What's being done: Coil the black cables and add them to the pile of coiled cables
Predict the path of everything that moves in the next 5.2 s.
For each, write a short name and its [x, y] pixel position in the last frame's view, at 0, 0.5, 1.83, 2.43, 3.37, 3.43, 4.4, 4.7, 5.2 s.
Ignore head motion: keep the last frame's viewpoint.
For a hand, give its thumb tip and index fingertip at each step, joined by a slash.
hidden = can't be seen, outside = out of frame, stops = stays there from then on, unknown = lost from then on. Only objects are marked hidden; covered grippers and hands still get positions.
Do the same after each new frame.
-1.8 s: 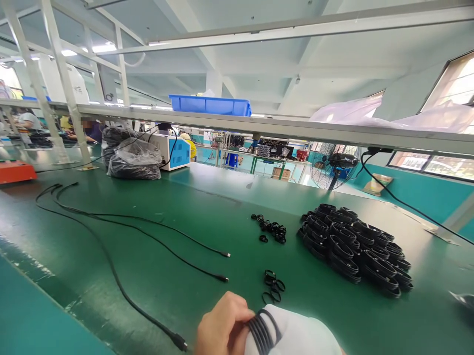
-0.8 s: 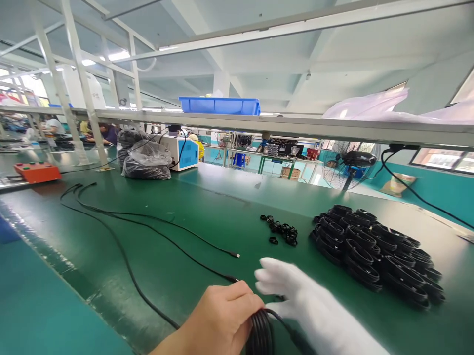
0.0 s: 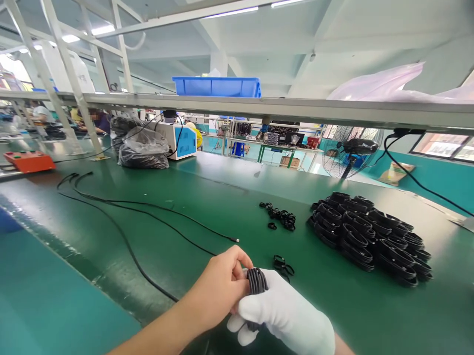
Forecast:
black cable: [256, 286] [247, 289] [270, 279] [270, 269] [255, 288] [256, 289] [278, 286] [282, 280] [276, 280]
small black band: hidden hidden hidden [252, 282] [259, 298] [259, 300] [263, 283] [264, 277] hidden
left hand: [253, 281]/[250, 272] [235, 283]/[250, 282] [270, 241]/[266, 244] [255, 275]/[248, 288] [250, 309]/[262, 278] [255, 314]/[264, 282] unknown
right hand: [242, 310]/[231, 307] [237, 327]/[232, 317] [259, 301]/[250, 280] [254, 278]/[256, 267] [245, 319]/[249, 252] [245, 321]/[252, 252] [270, 317]/[261, 277] [287, 309]/[270, 273] [277, 306]/[252, 269]

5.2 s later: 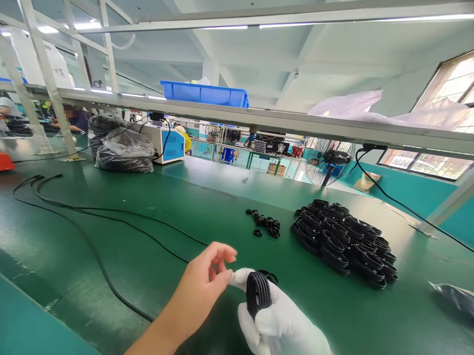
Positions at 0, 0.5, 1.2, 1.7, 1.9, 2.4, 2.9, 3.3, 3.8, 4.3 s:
black cable: [258, 295] [236, 293] [240, 292] [234, 302] [234, 299] [236, 293] [229, 303] [229, 313] [228, 316] [238, 303]
left hand: [235, 277]/[240, 265] [241, 270]/[241, 270] [240, 288]/[233, 295] [221, 288]/[236, 285] [221, 282]/[236, 281] [222, 277]/[235, 276] [221, 280]/[242, 281] [223, 286]/[243, 292] [221, 286]/[241, 292] [225, 281]/[236, 273]
right hand: [257, 325]/[234, 284] [242, 283]/[222, 289] [233, 315]/[227, 290] [230, 340]/[217, 291] [233, 333]/[218, 289] [231, 321]/[219, 287] [247, 294]/[244, 296] [241, 323]/[248, 327] [239, 308]/[242, 316] [243, 280]/[225, 293]

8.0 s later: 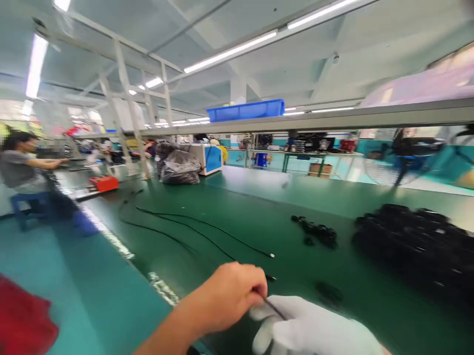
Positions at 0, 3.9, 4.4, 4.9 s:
black cable: [273, 308] [324, 300] [316, 301] [338, 307]
left hand: [256, 296]/[264, 304] [276, 277]/[282, 291] [286, 305]/[287, 310] unknown

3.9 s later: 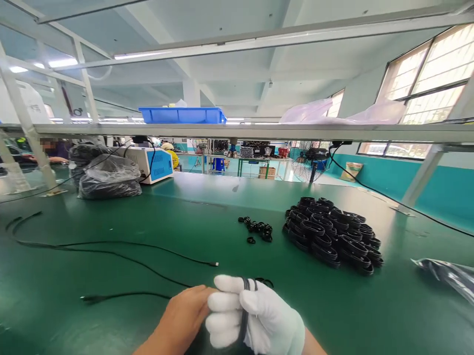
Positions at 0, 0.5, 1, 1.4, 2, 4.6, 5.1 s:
black cable: [245, 311] [237, 316] [235, 324] [241, 295] [225, 338] [252, 342] [224, 342]
left hand: [212, 296]/[219, 308] [219, 325]/[220, 331] unknown

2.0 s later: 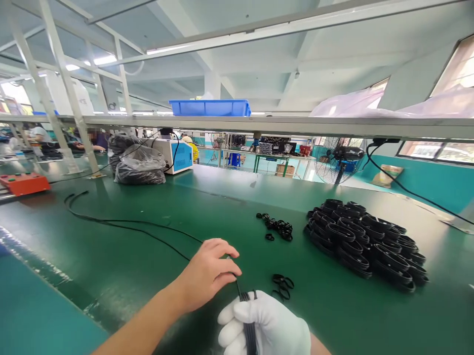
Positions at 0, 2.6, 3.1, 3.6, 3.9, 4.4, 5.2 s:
black cable: [248, 320] [281, 329] [253, 323] [256, 305] [253, 299] [251, 303] [254, 304]
left hand: [236, 282]/[242, 287] [261, 317]/[283, 307] [243, 307]/[264, 314] [242, 293]/[259, 302] [244, 294]/[247, 287] [233, 292]/[245, 293] [238, 283]/[249, 277]
right hand: [237, 308]/[223, 321] [274, 347]/[248, 333] unknown

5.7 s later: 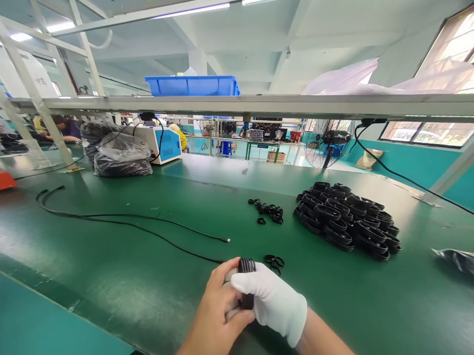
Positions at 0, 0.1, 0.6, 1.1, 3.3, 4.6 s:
black cable: [247, 281] [249, 282] [246, 294] [313, 241] [255, 265] [271, 270]
small black band: hidden hidden hidden [270, 256] [246, 274] [256, 283]
left hand: [245, 305]/[250, 290] [232, 287]/[239, 274] [231, 279]/[237, 286] [263, 253]/[265, 255] [241, 280]/[243, 284] [247, 281]/[257, 290]
right hand: [234, 282]/[236, 285] [235, 284]/[232, 283] [230, 324]/[230, 316] [302, 226]/[298, 228] [243, 287]/[241, 264] [264, 304]/[257, 265]

